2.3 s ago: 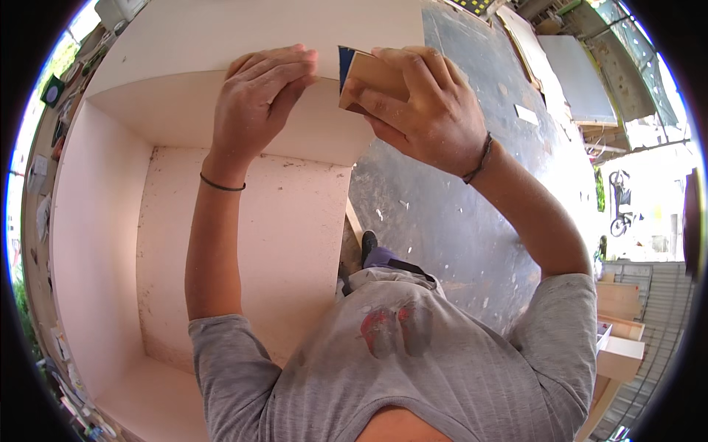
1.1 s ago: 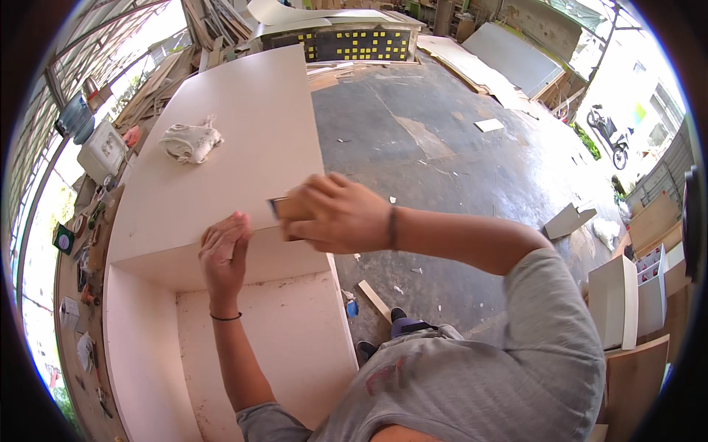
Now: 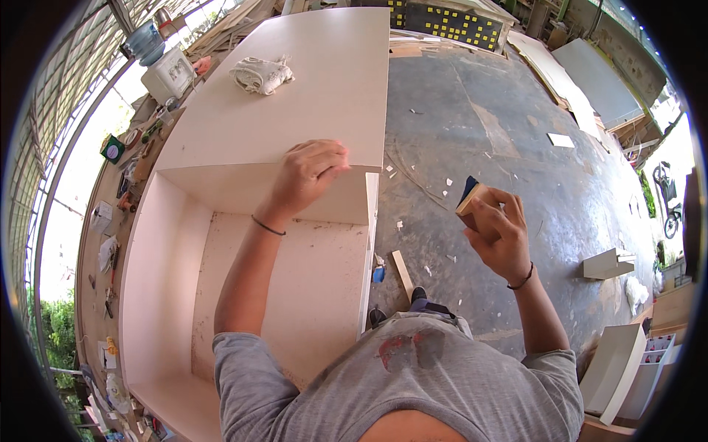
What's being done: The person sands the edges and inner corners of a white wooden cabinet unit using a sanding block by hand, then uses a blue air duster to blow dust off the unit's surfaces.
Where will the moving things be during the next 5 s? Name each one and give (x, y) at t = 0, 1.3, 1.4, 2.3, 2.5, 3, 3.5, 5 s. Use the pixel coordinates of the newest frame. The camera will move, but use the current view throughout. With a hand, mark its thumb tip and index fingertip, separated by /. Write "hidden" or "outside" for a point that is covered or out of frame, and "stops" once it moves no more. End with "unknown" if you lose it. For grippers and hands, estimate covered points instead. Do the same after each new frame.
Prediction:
wooden sanding block with sandpaper: (477, 207) (397, 194) (395, 188) (396, 161) (398, 165) (394, 180) (401, 191) (406, 190)
left hand: (345, 168)/(342, 162) (366, 167)/(366, 156) (368, 167)/(368, 156) (372, 158)/(374, 152) (373, 158)/(375, 151) (371, 158)/(371, 152) (379, 159)/(376, 153) (381, 157)/(377, 154)
right hand: (472, 231)/(474, 202) (411, 179)/(406, 162) (405, 170)/(398, 156) (404, 137)/(399, 133) (405, 148)/(403, 137) (398, 145)/(395, 140) (409, 156)/(404, 149) (410, 157)/(407, 144)

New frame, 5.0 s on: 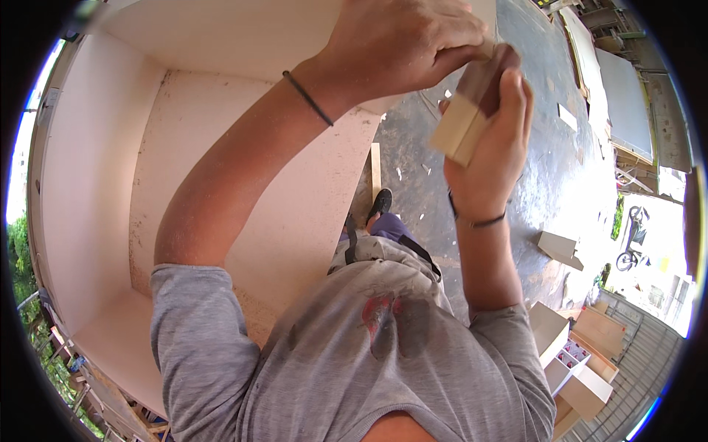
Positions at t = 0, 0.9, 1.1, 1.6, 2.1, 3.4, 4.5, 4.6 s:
wooden sanding block with sandpaper: (475, 103) (453, 33) (483, 42) (527, 125) (523, 162) (523, 174) (494, 159) (496, 158)
left hand: (479, 46)/(471, 39) (429, 24)/(440, 19) (428, 33)/(432, 21) (442, 41)/(436, 33) (426, 47)/(426, 15) outside/(142, 17) (158, 0)/(127, 20) outside/(130, 13)
right hand: (511, 70)/(499, 49) (492, 11)/(478, 7) (528, 23)/(507, 10) (564, 115)/(545, 89) (547, 155)/(538, 131) (546, 169)/(540, 143) (503, 156)/(496, 129) (504, 156)/(496, 130)

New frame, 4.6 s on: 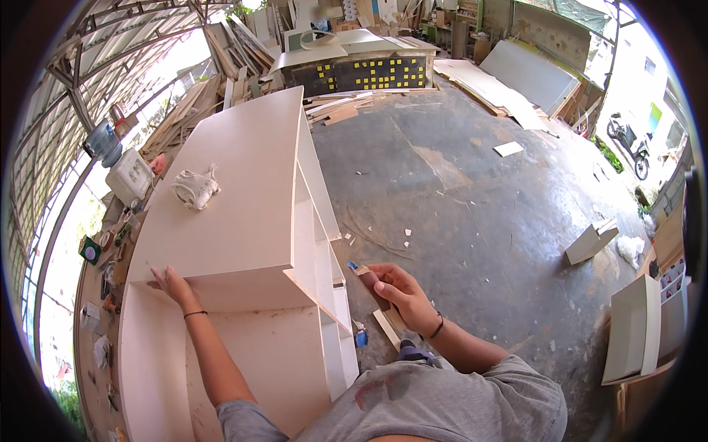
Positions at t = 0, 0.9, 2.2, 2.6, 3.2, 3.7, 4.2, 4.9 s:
wooden sanding block with sandpaper: (375, 290) (472, 270) (256, 259) (173, 265) (143, 270) (133, 271) (143, 270) (132, 273)
left hand: (167, 267)/(149, 272) (169, 268)/(164, 267) (115, 296)/(104, 301) (129, 310)/(125, 326) stops
right hand: (377, 285)/(365, 272) (473, 258)/(465, 249) (277, 275)/(254, 269) (187, 279)/(174, 275) (151, 280)/(144, 274) (144, 279)/(137, 274) (150, 281)/(143, 276) (144, 279)/(138, 275)

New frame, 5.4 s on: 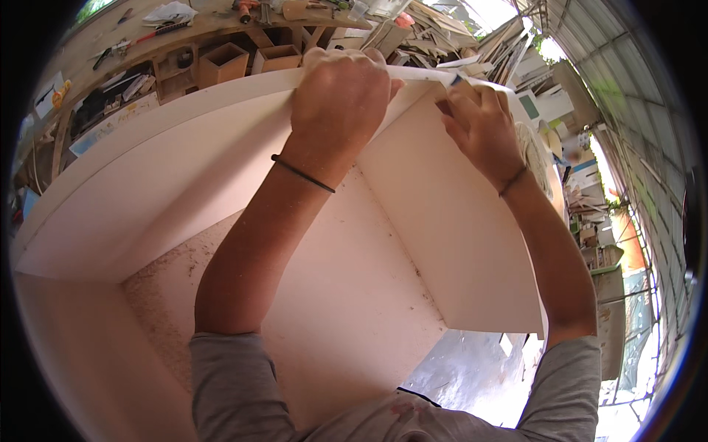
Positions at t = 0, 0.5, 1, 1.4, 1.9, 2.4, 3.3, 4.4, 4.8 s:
wooden sanding block with sandpaper: (457, 96) (460, 104) (498, 168) (489, 150) (508, 190) (517, 216) (460, 105) (536, 291) (533, 267)
left hand: (397, 83)/(359, 72) (389, 78)/(350, 67) (388, 75)/(340, 69) (391, 77)/(341, 67) (379, 73)/(329, 56) (367, 70)/(316, 54) (377, 72)/(330, 64) (354, 65)/(300, 54) (352, 64)/(301, 49)
right hand: (445, 112)/(445, 93) (458, 131)/(457, 110) (480, 189)/(480, 167) (477, 177)/(477, 154) (492, 210)/(497, 187) (499, 232)/(511, 210) (464, 142)/(464, 129) (519, 294)/(527, 281) (513, 276)/(518, 261)

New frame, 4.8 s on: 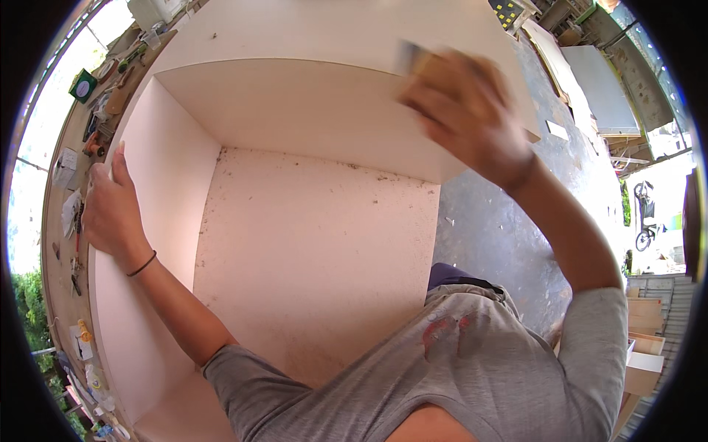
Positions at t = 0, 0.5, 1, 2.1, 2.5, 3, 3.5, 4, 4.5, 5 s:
wooden sanding block with sandpaper: (431, 77) (448, 88) (508, 121) (409, 71) (416, 64) (460, 99) (490, 115) (286, 47) (311, 74) (431, 84)
left hand: (121, 148)/(105, 175) (120, 149)/(107, 177) (121, 146)/(106, 172) (132, 137)/(114, 166) (129, 135)/(112, 164) (125, 142)/(110, 173) (122, 147)/(105, 172) (127, 139)/(111, 173) (118, 152)/(103, 181) (119, 147)/(102, 173)
right hand: (415, 108)/(398, 90) (434, 117)/(425, 103) (482, 139)/(482, 122) (428, 115)/(416, 94) (431, 105)/(421, 89) (452, 132)/(438, 116) (473, 137)/(463, 119) (300, 81)/(290, 71) (349, 104)/(328, 90) (440, 126)/(431, 114)

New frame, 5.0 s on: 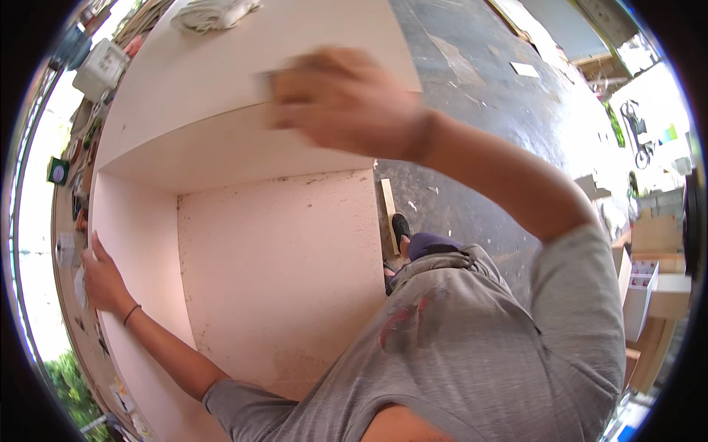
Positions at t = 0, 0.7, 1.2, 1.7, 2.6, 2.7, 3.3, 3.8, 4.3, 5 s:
wooden sanding block with sandpaper: (288, 94) (350, 191) hidden hidden hidden hidden hidden hidden (505, 96) (253, 111)
left hand: (97, 235)/(94, 258) (96, 231)/(93, 253) (133, 120)/(122, 119) (282, 91)/(258, 69) (119, 149)/(111, 168) (122, 142)/(112, 163) (442, 81)/(406, 21) (383, 78)/(297, 71) (455, 143)/(438, 103) (397, 129)/(342, 115)
right hand: (313, 127)/(297, 123) (363, 219)/(349, 216) (492, 264)/(491, 261) (491, 243)/(491, 243) (481, 211)/(481, 211) (482, 210)/(482, 210) (486, 211)/(486, 210) (487, 211)/(487, 207) (504, 108)/(506, 87) (276, 119)/(256, 119)

